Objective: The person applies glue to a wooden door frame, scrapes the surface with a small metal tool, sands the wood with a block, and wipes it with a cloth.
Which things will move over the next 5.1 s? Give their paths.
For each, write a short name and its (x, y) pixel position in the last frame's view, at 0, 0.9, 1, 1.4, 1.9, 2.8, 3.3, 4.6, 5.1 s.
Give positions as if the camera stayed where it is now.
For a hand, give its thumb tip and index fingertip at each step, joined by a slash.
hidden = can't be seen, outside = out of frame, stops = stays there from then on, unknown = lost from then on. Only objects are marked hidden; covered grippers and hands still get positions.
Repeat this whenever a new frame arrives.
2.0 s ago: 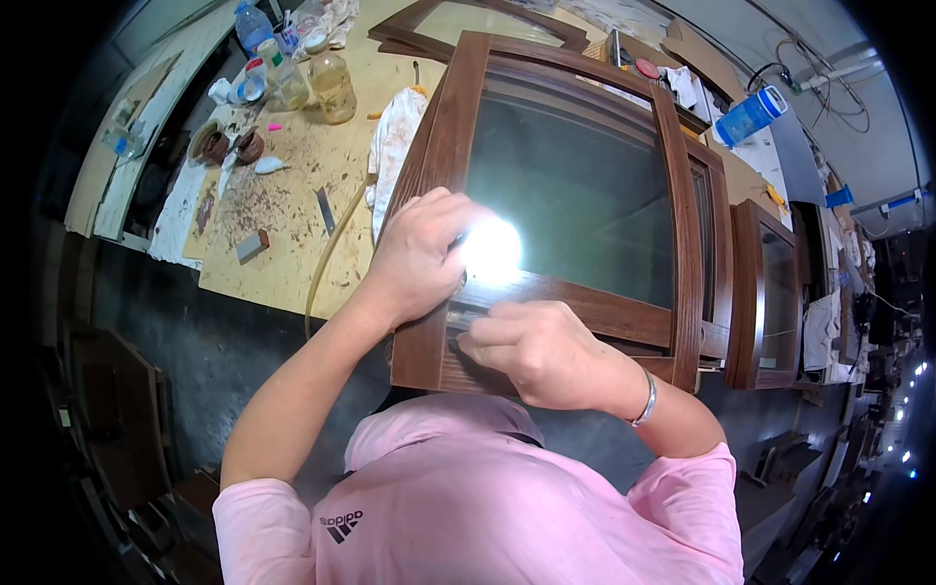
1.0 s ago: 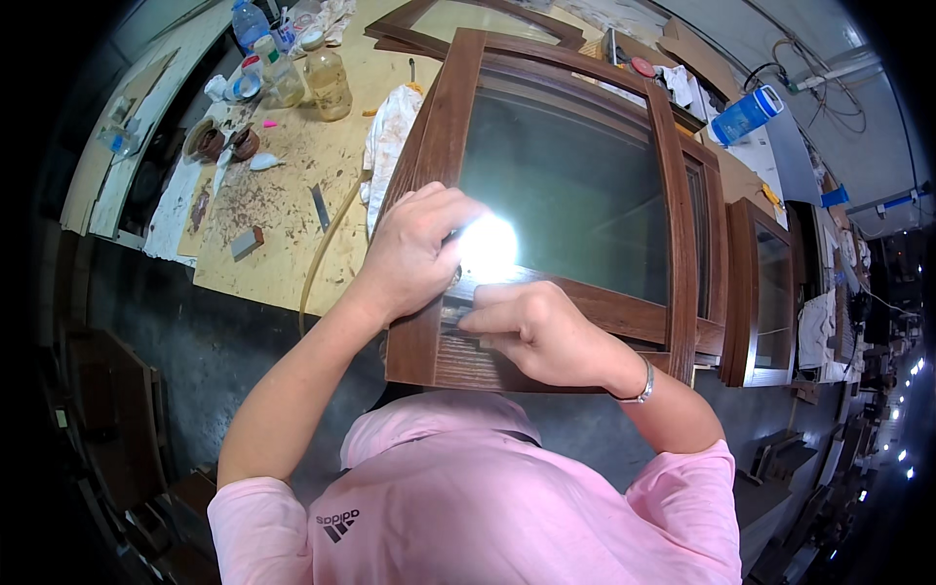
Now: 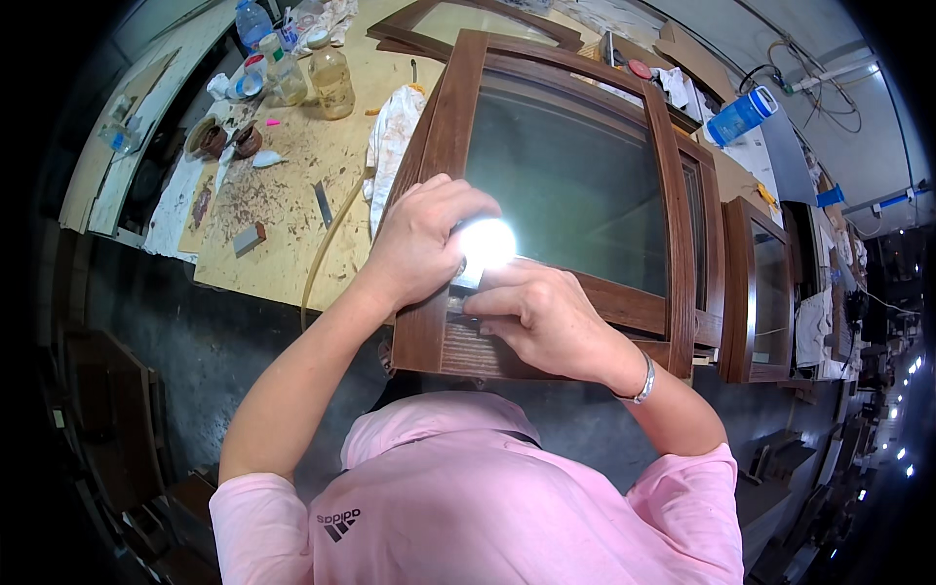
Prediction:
dark sanding strip: (461, 307) (462, 309) (462, 307) (463, 305) (460, 318) (460, 316) (540, 271) hidden (564, 360)
right hand: (491, 318)/(474, 313) (497, 318)/(477, 313) (494, 318)/(478, 312) (489, 321)/(477, 311) (489, 327)/(476, 316) (496, 326)/(475, 319) (532, 274)/(543, 258) (523, 384)/(549, 331) (527, 380)/(550, 332)

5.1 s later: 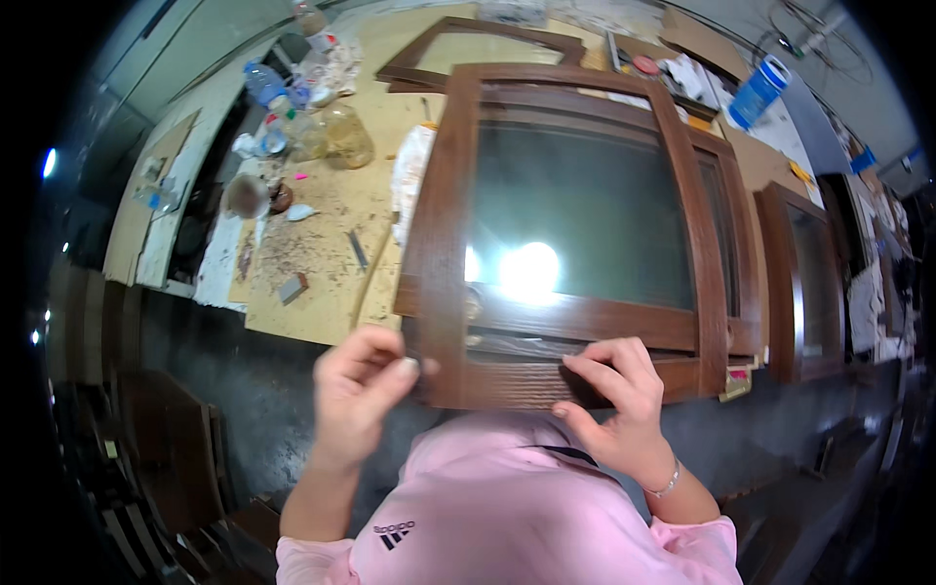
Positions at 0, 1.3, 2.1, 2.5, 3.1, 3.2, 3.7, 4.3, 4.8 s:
brown wooden door frame: (576, 228) (564, 213) (580, 224) stops
small white glue bottle: (300, 212) (296, 202) (373, 387) (398, 382) (406, 379) stops
dark sanding strip: (584, 386) (531, 316) (527, 333) (542, 320) stops
left hand: (413, 368)/(411, 353) (296, 211)/(298, 201) (370, 395)/(363, 375) (394, 390)/(387, 370) (402, 389)/(393, 368) stops
right hand: (548, 407)/(568, 359) (519, 337)/(514, 320) (527, 352)/(512, 343) (535, 344)/(521, 338) unknown

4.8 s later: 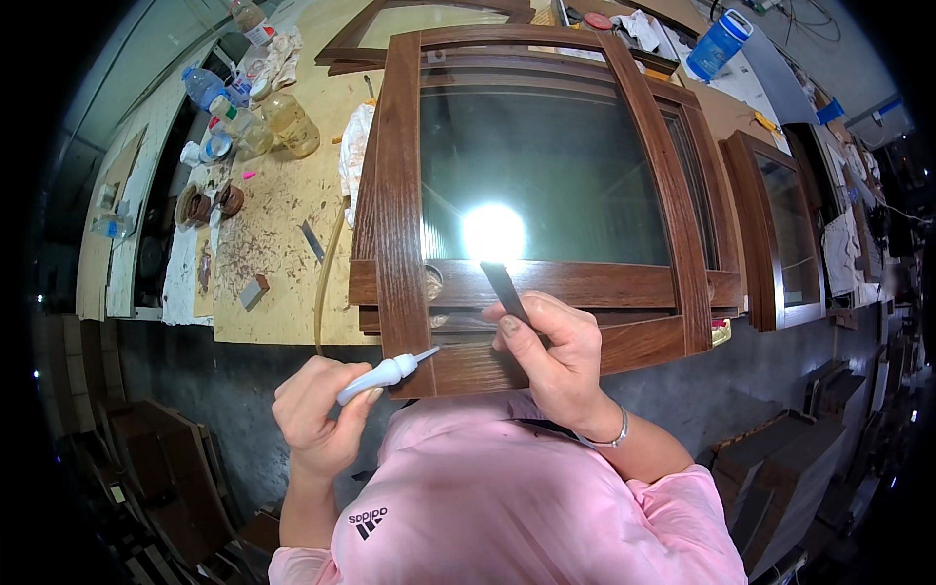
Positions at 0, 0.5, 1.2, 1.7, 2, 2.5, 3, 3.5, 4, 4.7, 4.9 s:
brown wooden door frame: (538, 192) (537, 192) (537, 193) (538, 193) (538, 193) (540, 193) (523, 158) (537, 157) (528, 154) (519, 167) (529, 173)
small white glue bottle: (380, 376) (377, 375) (378, 374) (378, 374) (379, 373) (368, 368) (300, 254) (273, 170) (271, 162) (260, 155) (260, 155)
dark sanding strip: (506, 294) (505, 294) (504, 293) (504, 293) (504, 293) (507, 295) (544, 291) (578, 298) (569, 293) (503, 276) (478, 314)
left hand: (374, 383)/(363, 369) (374, 383)/(362, 369) (375, 383)/(362, 368) (374, 381)/(361, 367) (378, 383)/(363, 367) (364, 378)/(350, 361) (310, 265)/(311, 245) (284, 171)/(278, 164) (286, 172)/(268, 165) (421, 182)/(423, 162) (432, 191)/(431, 176)

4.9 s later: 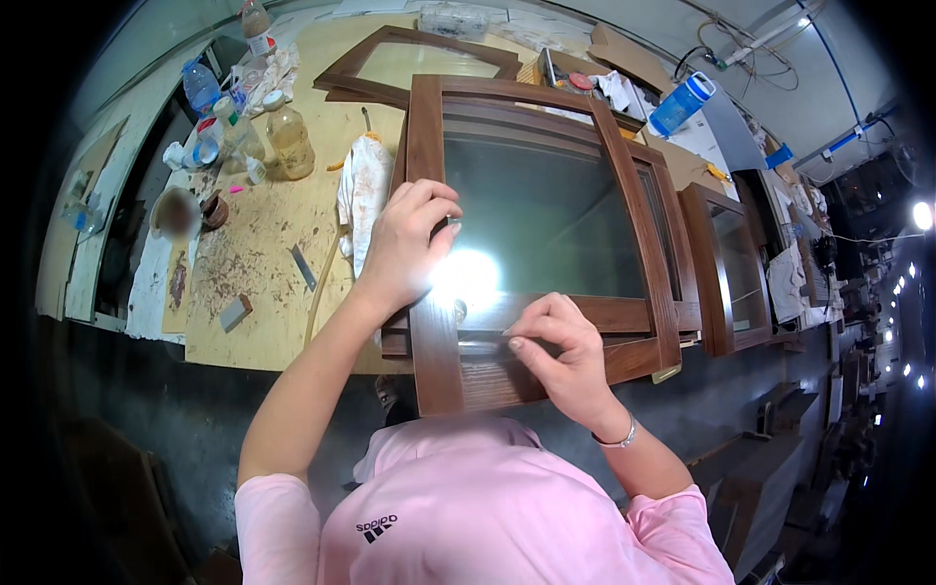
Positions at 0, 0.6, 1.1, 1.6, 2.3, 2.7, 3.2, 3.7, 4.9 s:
dark sanding strip: (494, 339) (475, 361) stops
right hand: (514, 342)/(512, 334) (510, 364)/(490, 357) (513, 366)/(481, 362) (509, 367)/(479, 359) (509, 365)/(481, 361) (515, 364)/(476, 363) (513, 370)/(478, 365) (511, 382)/(495, 376) (508, 364)/(481, 362)

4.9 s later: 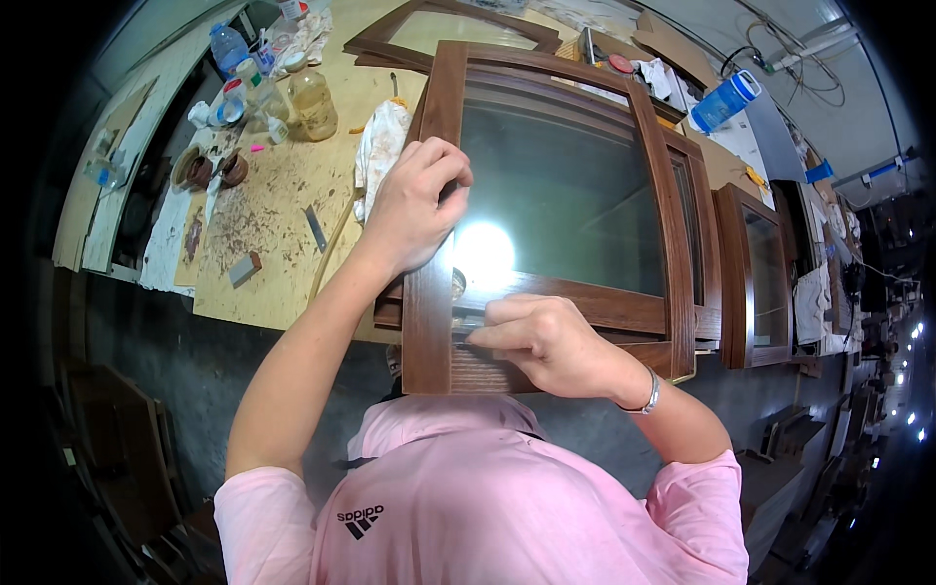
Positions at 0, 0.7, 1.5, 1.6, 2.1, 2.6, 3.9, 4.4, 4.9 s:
small metal scraper blade: hidden hidden hidden hidden hidden hidden (297, 234) (344, 218) (333, 224)
left hand: (461, 191)/(459, 182) (459, 192)/(457, 182) (461, 191)/(459, 182) (460, 191)/(458, 183) (461, 191)/(459, 182) (460, 190)/(457, 182) (295, 264)/(307, 265) (331, 241)/(340, 248) (321, 246)/(332, 252)
right hand: (505, 348)/(477, 342) (505, 347)/(475, 337) (501, 352)/(477, 341) (502, 347)/(480, 335) (505, 347)/(480, 338) (518, 351)/(474, 340) (556, 417)/(546, 423) (605, 373)/(594, 352) (591, 373)/(578, 365)

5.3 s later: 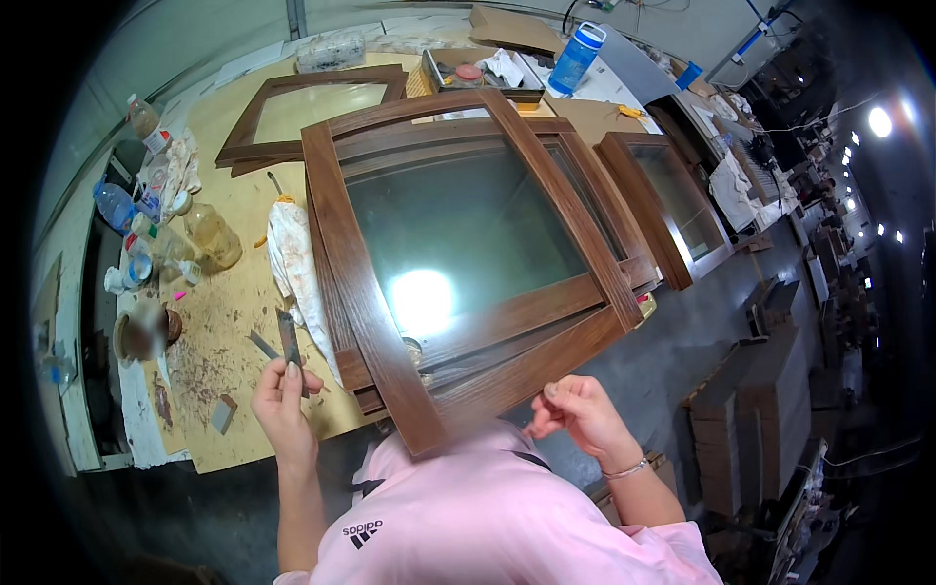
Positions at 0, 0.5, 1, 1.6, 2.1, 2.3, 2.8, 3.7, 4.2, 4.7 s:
dark sanding strip: hidden hidden hidden hidden hidden hidden (544, 367) (503, 381) stops
small metal scraper blade: (288, 338) (305, 334) (366, 382) (413, 394) (420, 401) (417, 400) (416, 398) (421, 404) (422, 412) (413, 404)
left hand: (290, 365)/(301, 365) (286, 365)/(296, 348) (349, 393)/(354, 375) (379, 401)/(394, 389) (384, 417)/(404, 398) (387, 414)/(401, 400) (391, 412)/(402, 397) (391, 424)/(408, 401) (400, 440)/(413, 409) (390, 419)/(401, 401)
right hand: (547, 386)/(538, 407) (591, 252)/(595, 228) (563, 235)/(571, 204) (561, 234)/(572, 203) (561, 234)/(571, 203) (560, 233)/(570, 203) (519, 386)/(523, 321) (471, 430)/(483, 377) stops

